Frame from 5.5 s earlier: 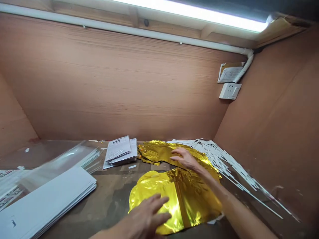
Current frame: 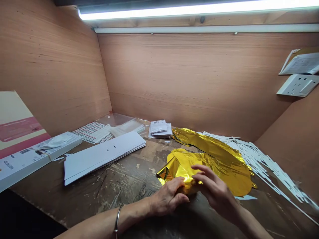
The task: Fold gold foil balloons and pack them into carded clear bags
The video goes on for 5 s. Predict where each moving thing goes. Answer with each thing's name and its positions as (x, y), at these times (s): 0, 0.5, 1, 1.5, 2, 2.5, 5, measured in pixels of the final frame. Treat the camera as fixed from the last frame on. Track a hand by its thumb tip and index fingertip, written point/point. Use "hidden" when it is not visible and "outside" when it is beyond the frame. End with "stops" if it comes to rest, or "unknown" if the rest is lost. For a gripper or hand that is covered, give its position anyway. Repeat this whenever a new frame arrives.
gold foil balloon: (178, 175) (173, 176) (175, 179) (173, 184) (173, 178) (177, 177) (175, 170)
white folding header card: (106, 153) (106, 153) (106, 153) (106, 153) (106, 153) (106, 153) (122, 150)
left hand: (189, 199)/(188, 189) (186, 228)/(188, 186) (183, 223)/(178, 194) (180, 220)/(171, 205) (180, 213)/(177, 190) (165, 190)/(175, 179) (120, 161)/(123, 158)
right hand: (199, 183)/(191, 181) (177, 172)/(173, 174) (169, 170)/(166, 172) (160, 178)/(159, 177) (184, 180)/(176, 177) (189, 191)/(183, 188) (183, 166)/(187, 173)

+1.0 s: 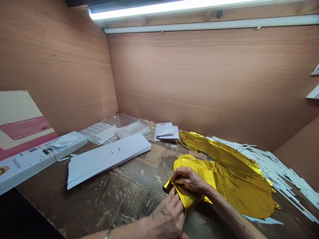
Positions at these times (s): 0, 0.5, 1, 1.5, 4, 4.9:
gold foil balloon: (183, 191) (181, 197) (182, 190) (187, 189) (185, 181) (179, 197)
white folding header card: (112, 155) (112, 155) (112, 155) (112, 155) (126, 155) (161, 183)
left hand: outside/(187, 209) outside/(180, 223) (191, 236)/(187, 205) (173, 203)/(184, 191) (125, 166)/(128, 163) (148, 158)/(149, 152)
right hand: (177, 180)/(174, 182) (166, 188)/(166, 186) (195, 195)/(186, 190) (201, 207)/(193, 202) (195, 178)/(199, 186) (191, 189)/(197, 198)

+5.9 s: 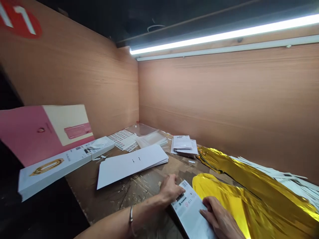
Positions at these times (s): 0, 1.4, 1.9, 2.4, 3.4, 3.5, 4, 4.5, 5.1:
white folding header card: (192, 211) hidden hidden (215, 174) (220, 167) (240, 182) (206, 238) (201, 210) (199, 203)
clear plastic bag: (151, 139) (154, 137) (164, 145) (185, 160) (190, 185) (189, 183) (191, 183) (185, 175) (198, 195)
left hand: (183, 192)/(180, 186) (155, 139)/(154, 141) unknown

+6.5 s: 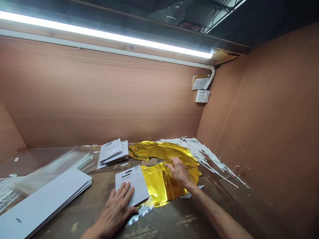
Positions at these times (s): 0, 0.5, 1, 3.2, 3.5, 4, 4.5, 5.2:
white folding header card: (132, 185) (133, 185) (131, 185) (112, 203) (114, 202) (111, 205) (112, 209) (101, 159)
clear plastic bag: (134, 189) (134, 188) (131, 188) (113, 207) (115, 207) (110, 211) (112, 209) (101, 159)
left hand: (137, 208)/(135, 189) (134, 205)/(135, 191) (129, 204)/(134, 195) (125, 213)/(130, 192) outside/(129, 201) outside/(128, 205) (113, 224)/(118, 226) (99, 169)/(100, 160)
right hand: (168, 164)/(169, 161) (202, 158)/(201, 160) unknown

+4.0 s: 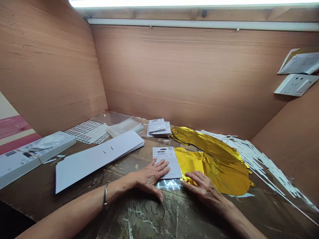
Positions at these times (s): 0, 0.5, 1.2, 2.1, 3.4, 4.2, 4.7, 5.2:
white folding header card: (166, 163) (166, 166) (159, 128) (158, 123) (159, 124) (159, 124) (159, 124) hidden
clear plastic bag: (167, 167) (166, 166) (159, 128) (158, 123) (159, 124) (159, 124) (159, 124) hidden
gold foil balloon: (212, 171) (212, 171) (212, 171) (212, 171) (212, 168) (214, 167) (216, 150) (182, 111)
left hand: (162, 205)/(173, 169) (162, 177)/(164, 179) (153, 135)/(154, 129) (174, 128)/(172, 122) (226, 155)/(225, 159) (227, 155)/(226, 159) (210, 122)/(208, 125) (177, 90)/(174, 94)
right hand: (191, 187)/(183, 186) (183, 174)/(183, 179) (169, 134)/(170, 132) (230, 162)/(228, 154) (240, 148)/(240, 150) (244, 152)/(242, 156) (240, 161)/(241, 166) (241, 150)/(241, 153)

